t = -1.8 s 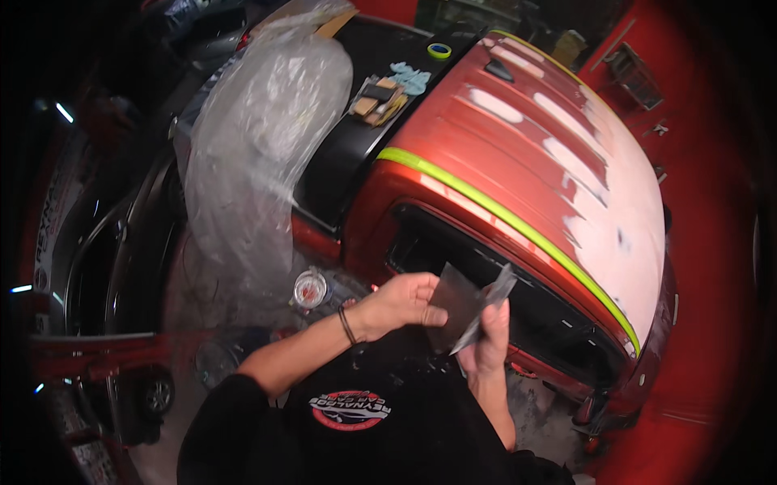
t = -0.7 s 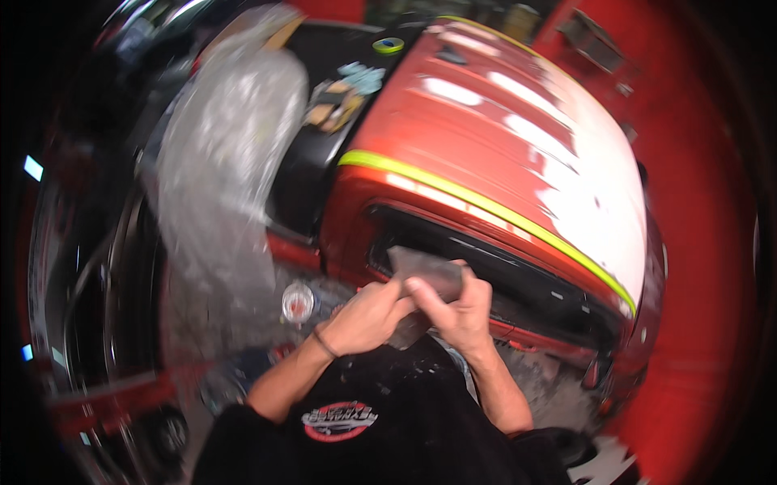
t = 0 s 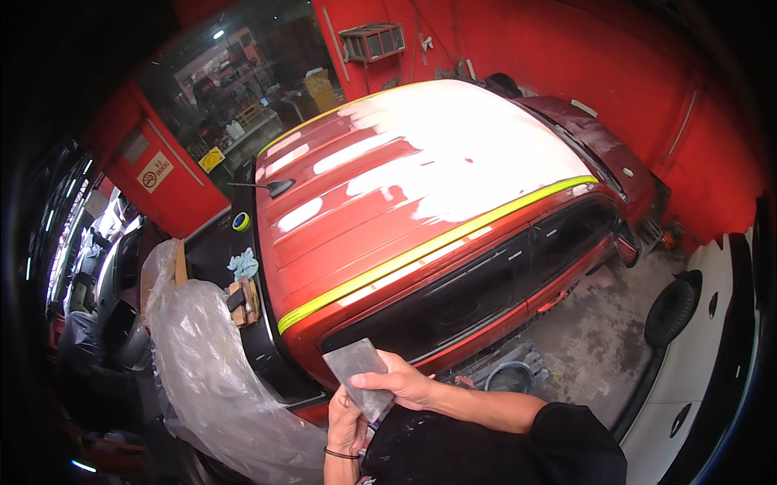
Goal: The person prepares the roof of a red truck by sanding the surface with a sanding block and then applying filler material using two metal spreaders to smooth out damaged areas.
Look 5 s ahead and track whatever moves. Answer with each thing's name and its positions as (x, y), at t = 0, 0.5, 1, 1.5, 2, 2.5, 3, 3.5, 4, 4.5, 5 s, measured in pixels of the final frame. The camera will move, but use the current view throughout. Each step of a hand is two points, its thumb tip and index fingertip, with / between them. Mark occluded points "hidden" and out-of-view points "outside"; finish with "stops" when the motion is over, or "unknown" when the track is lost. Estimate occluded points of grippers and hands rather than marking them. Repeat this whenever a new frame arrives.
larger metal spreader: (378, 415) (351, 385) (395, 384) (410, 391) (389, 387) (362, 379) (404, 361) (337, 243) (317, 249) (314, 255) (307, 262)
smaller metal spreader: (358, 373) (377, 344) (406, 354) (424, 309) (401, 361) (380, 405) (413, 395) (346, 234) (323, 239) (322, 245) (318, 252)
left hand: (357, 400)/(357, 379) (366, 385)/(363, 373) (379, 380)/(386, 374) (385, 373)/(386, 357) (396, 390)/(391, 388) (355, 394)/(361, 397) (393, 377)/(385, 352) (337, 253)/(348, 258) (319, 255)/(328, 253) (316, 259)/(327, 258) (311, 265)/(320, 266)
right hand: (356, 377)/(345, 362) (374, 341)/(375, 333) (420, 343)/(406, 343) (434, 310)/(424, 304) (409, 365)/(409, 342) (453, 336)/(461, 342) (424, 369)/(424, 373) (433, 271)/(441, 247) (401, 177)/(421, 164) (306, 206)/(310, 191) (362, 150)/(382, 137)

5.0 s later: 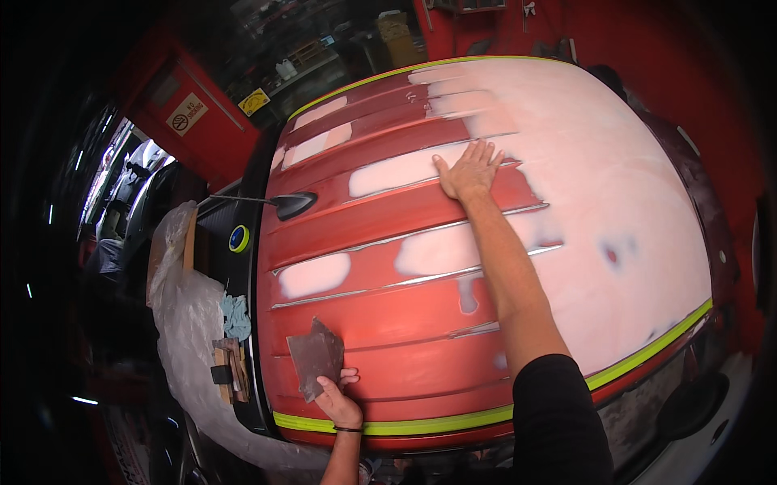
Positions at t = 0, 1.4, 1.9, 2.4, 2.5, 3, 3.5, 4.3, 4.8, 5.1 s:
larger metal spreader: (312, 363) (320, 364) (316, 364) (318, 358) (318, 355) (328, 360) outside outside outside outside
smaller metal spreader: (331, 346) (336, 343) (335, 344) (336, 341) (336, 338) (357, 359) outside outside outside outside
left hand: (315, 376)/(333, 364) (322, 376)/(336, 364) (320, 375)/(334, 363) (320, 371)/(338, 358) (319, 369)/(341, 356) (328, 379)/(356, 367) outside outside outside outside

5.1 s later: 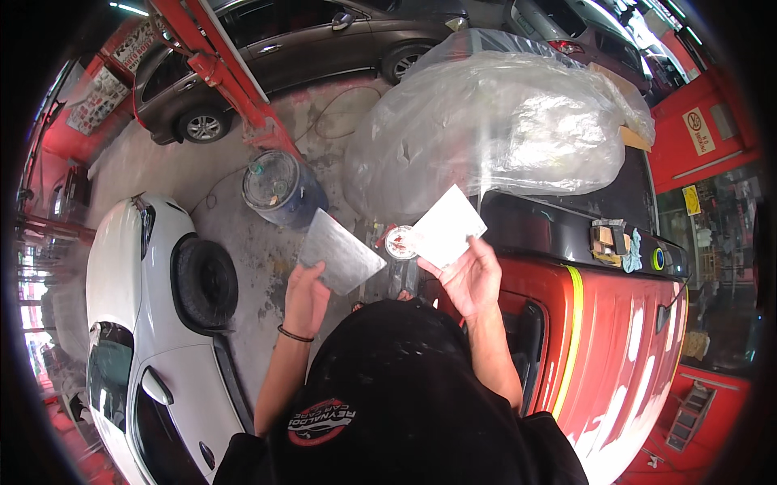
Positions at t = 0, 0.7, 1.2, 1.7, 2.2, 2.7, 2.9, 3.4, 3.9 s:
larger metal spreader: (340, 252) (332, 270) (323, 277) (285, 285) (307, 277) (368, 271) (398, 275) (314, 322) (297, 324)
smaller metal spreader: (444, 228) (423, 286) (365, 325) (377, 285) (367, 301) (393, 291) (421, 294) (346, 336) (338, 337)
left hand: (324, 263)/(328, 242) (326, 286)/(335, 283) (312, 298)/(300, 270) (274, 296)/(286, 283) (268, 286)/(300, 267) (340, 373)/(350, 370) (413, 414)/(423, 416) (315, 361)/(322, 353) (303, 345)/(303, 335)
right hand: (483, 235)/(449, 218) (432, 290)/(419, 285) (357, 301)/(362, 312) (379, 291)/(372, 286) (369, 289)/(365, 294) (382, 276)/(389, 279) (409, 280)/(414, 282) (331, 322)/(334, 323) (327, 323)/(332, 325)

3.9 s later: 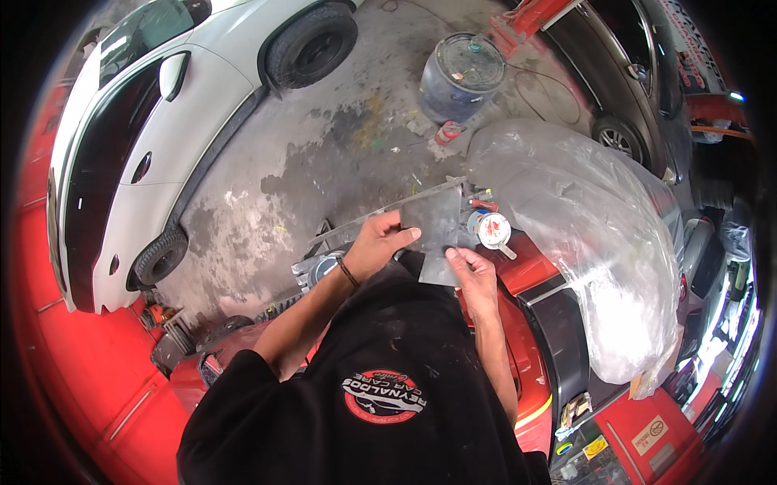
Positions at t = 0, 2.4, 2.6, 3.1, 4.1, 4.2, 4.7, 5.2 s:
larger metal spreader: (432, 218) (283, 287) hidden hidden hidden hidden (338, 278) (399, 246)
smaller metal spreader: (441, 267) (508, 311) (514, 305) (506, 335) (499, 305) (497, 302) (443, 338) (465, 329)
left hand: (414, 239)/(423, 230) (278, 250)/(288, 259) (334, 293)/(341, 299) (305, 315)/(311, 320) (308, 299)/(315, 306) (309, 294)/(314, 300) (373, 274)/(360, 274) (405, 281)/(394, 282)
right hand: (452, 250)/(445, 250) (519, 314)/(521, 299) (523, 307)/(520, 297) (516, 334)/(514, 326) (509, 305)/(506, 300) (507, 300)/(504, 293) (453, 332)/(448, 333) (475, 325)/(470, 321)

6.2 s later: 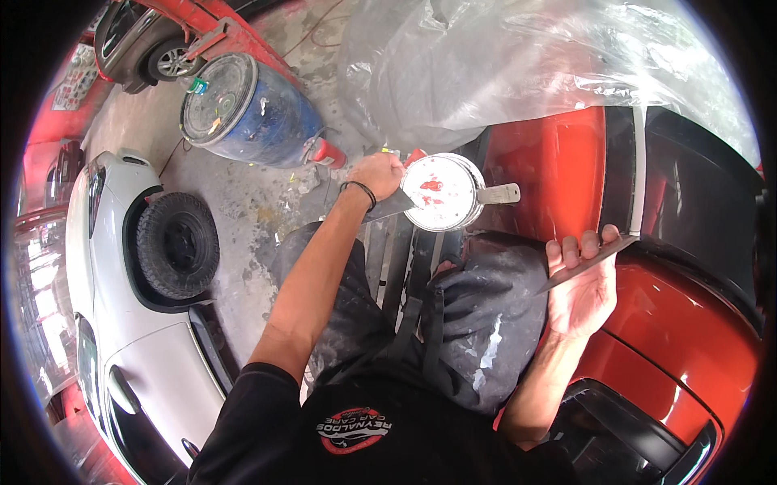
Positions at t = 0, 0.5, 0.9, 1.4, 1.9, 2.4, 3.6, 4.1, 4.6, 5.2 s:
larger metal spreader: (386, 206) (392, 206) (330, 221) (335, 259) (370, 244) (380, 307) (367, 296) (366, 196) (419, 150) (453, 158)
smaller metal spreader: (589, 262) (568, 218) (582, 230) (579, 243) (533, 214) (510, 213) (495, 241) (521, 226) (645, 315) (641, 384)
white can lid with red smears: (438, 192) (436, 192) (362, 180) (382, 230) (391, 225) stops
long metal mixing stick: (498, 194) (498, 194) (498, 194) (498, 194) (470, 193) (471, 190) (463, 207) (469, 200) (539, 209) (546, 210)
left hand: (399, 170)/(395, 171) (399, 167)/(402, 167) (324, 181)/(327, 180) (355, 226)/(354, 229) (364, 216)/(359, 217) (383, 254)/(373, 264) (365, 292)/(373, 282) (357, 193)/(363, 178) (413, 136)/(411, 129) (424, 133)/(440, 135)
right hand: (611, 253)/(607, 229) (602, 201)/(594, 179) (612, 214)/(603, 191) (588, 173)/(556, 185) (503, 175)/(523, 175) (487, 183)/(493, 185) (464, 219)/(469, 213) (492, 200)/(490, 193) (614, 242)/(613, 219) (631, 306)/(635, 258)

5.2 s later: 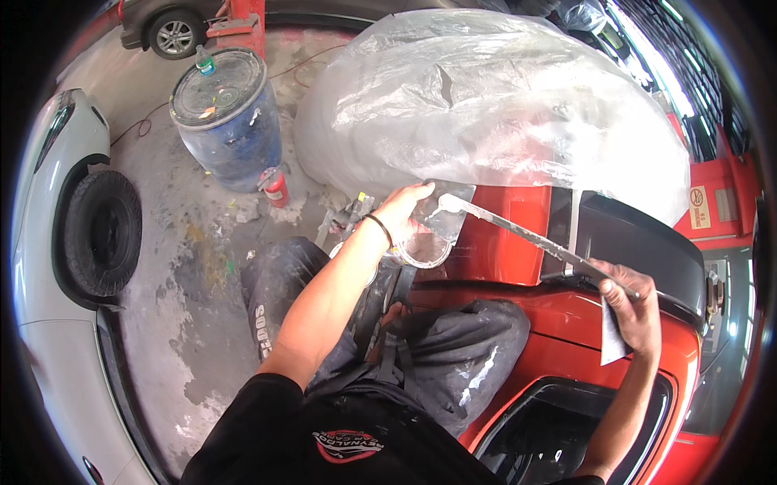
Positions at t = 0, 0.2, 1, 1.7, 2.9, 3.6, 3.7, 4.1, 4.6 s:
larger metal spreader: (444, 209) (436, 201) (399, 212) (304, 153) (321, 160) (312, 163) (312, 165) (346, 188) (368, 196)
smaller metal spreader: (613, 333) (586, 349) (610, 325) (385, 244) (362, 276) (364, 270) (366, 277) (407, 239) (395, 224)
long metal mixing stick: (537, 241) (521, 246) (529, 245) (436, 209) stops
left hand: (430, 183)/(435, 189) (422, 180)/(429, 186) (391, 189)/(376, 190) (275, 153)/(291, 145) (290, 154)/(301, 144) (285, 157)/(295, 149) (286, 157)/(293, 151) (331, 168)/(332, 160) (356, 182)/(358, 172)
right hand: (599, 284)/(592, 266) (575, 307)/(574, 279) (589, 278)/(584, 264) (392, 236)/(384, 224) (354, 281)/(363, 270) (352, 273)/(359, 268) (360, 264)/(364, 265) (402, 229)/(394, 218) (390, 229)/(388, 213)

